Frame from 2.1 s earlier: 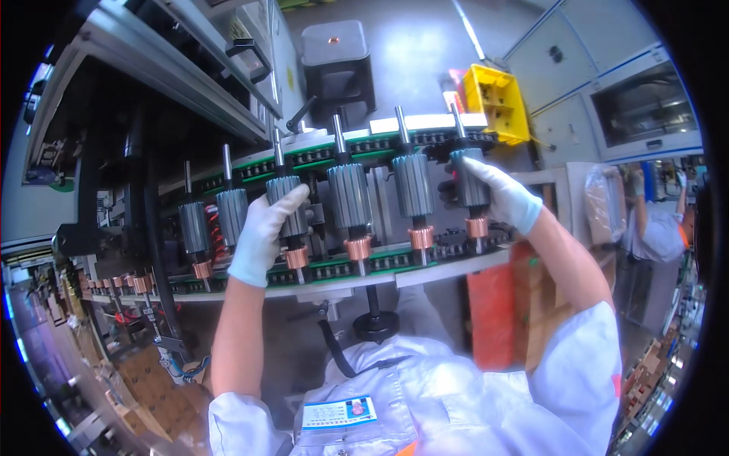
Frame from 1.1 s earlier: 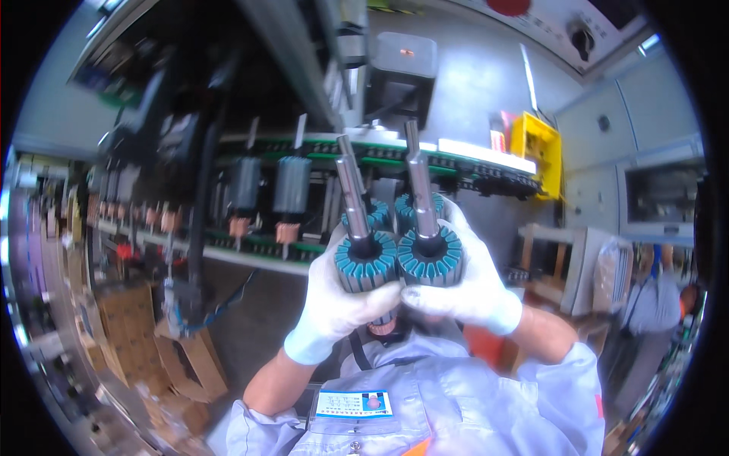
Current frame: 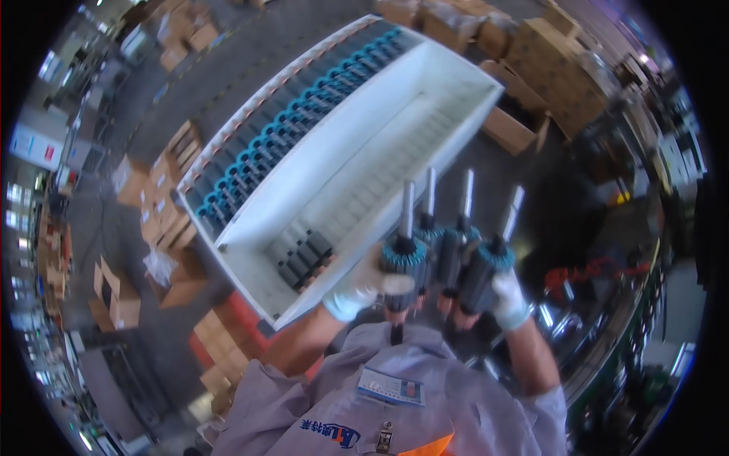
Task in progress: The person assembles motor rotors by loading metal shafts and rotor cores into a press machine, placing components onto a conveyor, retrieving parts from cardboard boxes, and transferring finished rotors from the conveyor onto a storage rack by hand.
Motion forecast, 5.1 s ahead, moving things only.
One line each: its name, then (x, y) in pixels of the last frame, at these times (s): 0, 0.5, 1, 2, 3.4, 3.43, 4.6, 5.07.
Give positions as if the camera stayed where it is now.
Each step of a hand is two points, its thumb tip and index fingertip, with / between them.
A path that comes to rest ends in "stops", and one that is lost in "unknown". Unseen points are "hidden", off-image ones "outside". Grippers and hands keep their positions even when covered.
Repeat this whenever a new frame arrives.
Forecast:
finished rotor with teal end: (402, 269) (310, 220) (339, 234) hidden hidden hidden hidden hidden
finished rotor with teal end: (484, 274) (333, 198) (353, 219) hidden hidden hidden hidden hidden
finished rotor with teal end: (425, 253) (321, 213) hidden hidden hidden hidden hidden hidden
grey rotor core with shaft: hidden hidden hidden hidden (695, 238) (695, 238) (684, 226) (658, 299)
copper commutator ring: hidden hidden hidden hidden (654, 203) (655, 204) (686, 243) (680, 253)
left hand: (407, 285)/(423, 255) (307, 209)/(317, 204) (339, 224)/(341, 225) (309, 216)/(305, 221) (654, 203)/(653, 202) (654, 203)/(653, 202) (684, 242)/(685, 242) (679, 252)/(680, 254)
right hand: (492, 283)/(463, 244) (317, 195)/(319, 202) (339, 220)/(345, 221) (358, 188)/(351, 187) (662, 211)/(659, 213) (665, 212)/(662, 215) (678, 222)/(677, 238) (653, 294)/(649, 310)

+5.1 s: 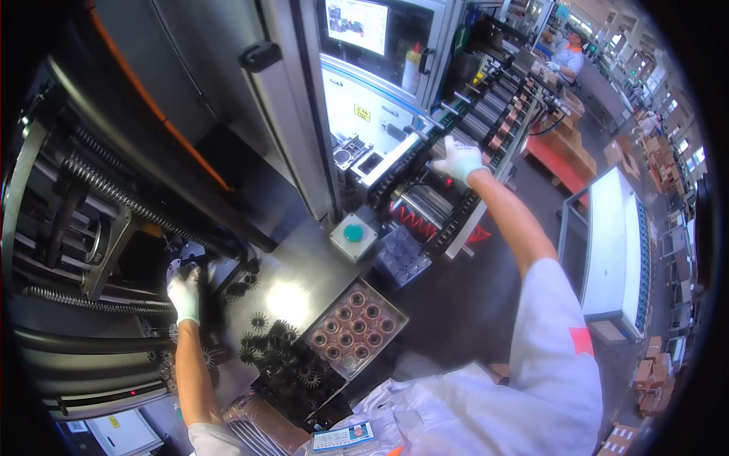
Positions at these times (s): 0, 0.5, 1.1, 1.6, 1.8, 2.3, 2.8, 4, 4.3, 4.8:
copper commutator ring: (188, 268) (191, 266) (204, 256) hidden hidden hidden hidden hidden hidden hidden
black star-shaped end cap: hidden hidden (263, 260) (269, 303) (297, 316) (181, 257) (169, 255) hidden hidden hidden
slotted steel rotor core: hidden hidden (214, 349) (211, 358) (210, 353) (211, 369) (175, 331) (161, 273) stops
black star-shaped end cap: hidden hidden hidden hidden hidden hidden hidden (270, 303) (201, 279) (165, 234)
left hand: (193, 270)/(183, 266) (202, 280)/(193, 266) (170, 392)/(152, 382) (225, 369)/(209, 356) (221, 364)/(207, 351) (225, 383)/(207, 382) (186, 342)/(168, 344) (242, 424)/(235, 419) (275, 419)/(265, 422) (273, 423)/(263, 418)
right hand: (435, 166)/(448, 145) (403, 201)/(400, 177) (268, 264)/(261, 248) (278, 306)/(263, 291) (307, 312)/(298, 305) (183, 263)/(170, 254) (176, 245)/(169, 229) (273, 302)/(261, 294) (205, 287)/(194, 277) (173, 237)/(164, 232)

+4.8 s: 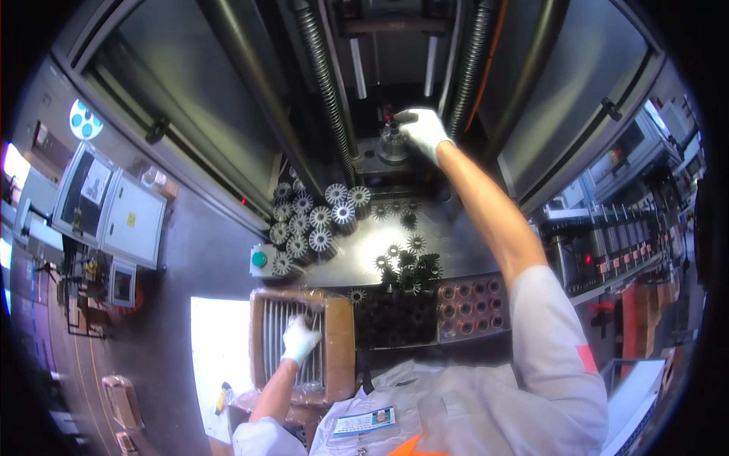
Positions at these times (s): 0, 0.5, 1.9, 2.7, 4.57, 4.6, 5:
steel shaft: (310, 320) (307, 342) (370, 65) hidden hidden hidden hidden
left hand: (314, 334)/(307, 323) (313, 356)/(310, 351) (477, 314)/(479, 300) (546, 407)/(548, 399) outside outside outside
right hand: (402, 130)/(393, 119) (410, 141)/(392, 126) (528, 243)/(521, 233) outside outside outside outside

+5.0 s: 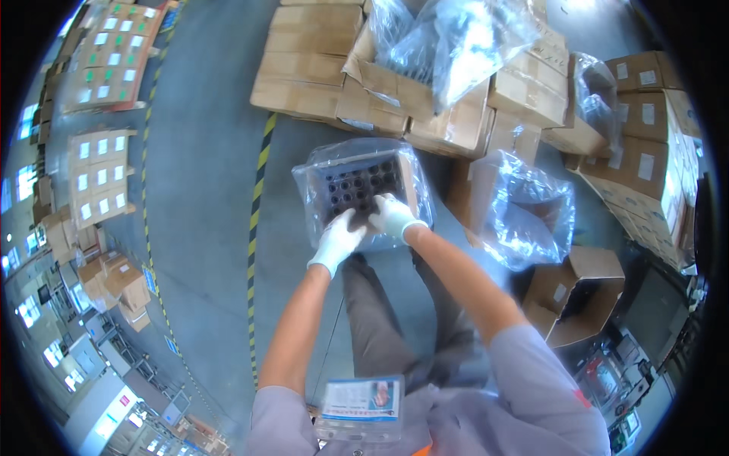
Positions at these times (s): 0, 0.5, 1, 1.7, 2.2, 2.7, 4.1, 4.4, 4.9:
clear tray of copper commutators: (347, 190) (347, 190) (346, 184) (336, 187) (334, 194) (283, 208) (598, 419) (613, 411) (654, 389)
clear tray of copper commutators: (383, 179) (384, 188) (386, 196) (378, 188) (377, 190) (405, 209) (569, 448) (593, 437) (645, 399)
left hand: (362, 229)/(349, 209) (359, 189)/(356, 170) (343, 189)/(346, 170) (346, 200)/(349, 176) (343, 206)/(346, 182) (256, 212)/(278, 163) (602, 401)/(602, 391) (616, 398)/(615, 388) (656, 378)/(655, 372)
right hand: (372, 219)/(377, 202) (378, 174)/(378, 163) (384, 185)/(385, 170) (384, 193)/(373, 174) (384, 196)/(381, 186) (403, 226)/(408, 168) outside/(560, 448) (584, 444)/(586, 437) (640, 405)/(641, 400)

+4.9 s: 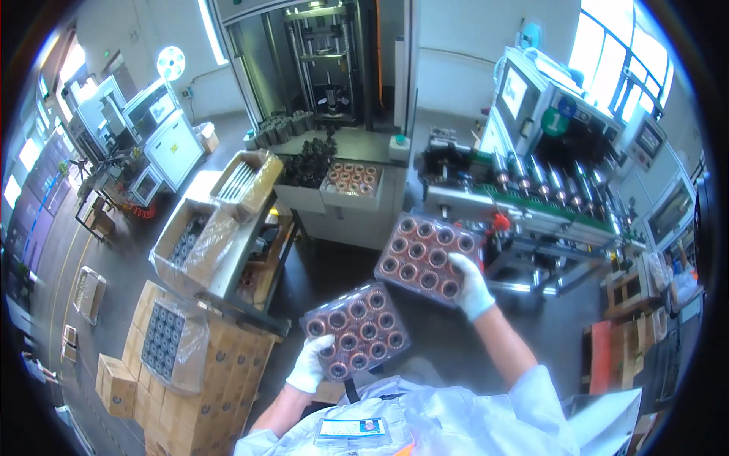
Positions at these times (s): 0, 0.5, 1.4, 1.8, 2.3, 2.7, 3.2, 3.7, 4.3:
clear tray of copper commutators: (355, 331) (347, 188) (357, 178) (353, 181) (350, 173) stops
clear tray of copper commutators: (428, 259) (366, 126) (362, 139) stops
left hand: (334, 342)/(339, 322) (328, 187)/(335, 181) (346, 167)/(348, 176) (341, 172)/(339, 178) (338, 164)/(339, 170) (341, 169)/(339, 178) (322, 185)/(328, 174) (330, 187)/(330, 181) (324, 166)/(323, 168)
right hand: (452, 258)/(444, 247) (379, 121)/(373, 122) (371, 137)/(386, 138) (371, 179)/(384, 181) (370, 179)/(385, 176) (371, 183)/(389, 177) (371, 181)/(390, 180) (383, 188)/(393, 188) (349, 133)/(360, 123)

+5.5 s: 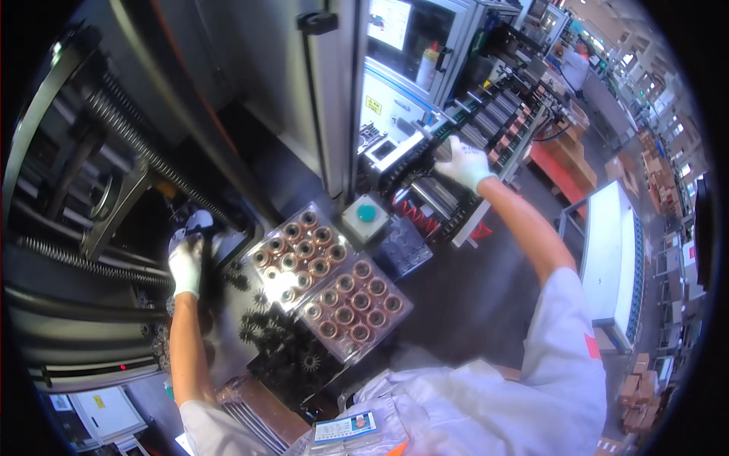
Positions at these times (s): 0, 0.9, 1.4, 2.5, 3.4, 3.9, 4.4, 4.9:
black star-shaped end cap: hidden hidden (221, 300) (174, 216) hidden hidden hidden hidden
slotted steel rotor core: hidden hidden (183, 371) (202, 354) (171, 212) (188, 216) stops
black star-shaped end cap: hidden hidden hidden hidden (236, 282) (260, 312) (205, 278) (170, 211)
steel shaft: hidden hidden hidden hidden hidden hidden (257, 410) (264, 424)
left hand: (199, 242)/(195, 240) (200, 270)/(184, 254) (192, 378)/(175, 364) (207, 377)/(191, 379) (160, 222)/(147, 211) (180, 263)/(160, 244) (267, 414)/(257, 412) (283, 435)/(280, 430)
right hand: (439, 166)/(452, 144) (279, 313)/(257, 306) (234, 306)/(226, 301) (178, 205)/(170, 199) (250, 286)/(243, 281) (271, 315)/(253, 313) (210, 285)/(197, 276) (175, 206)/(168, 203)

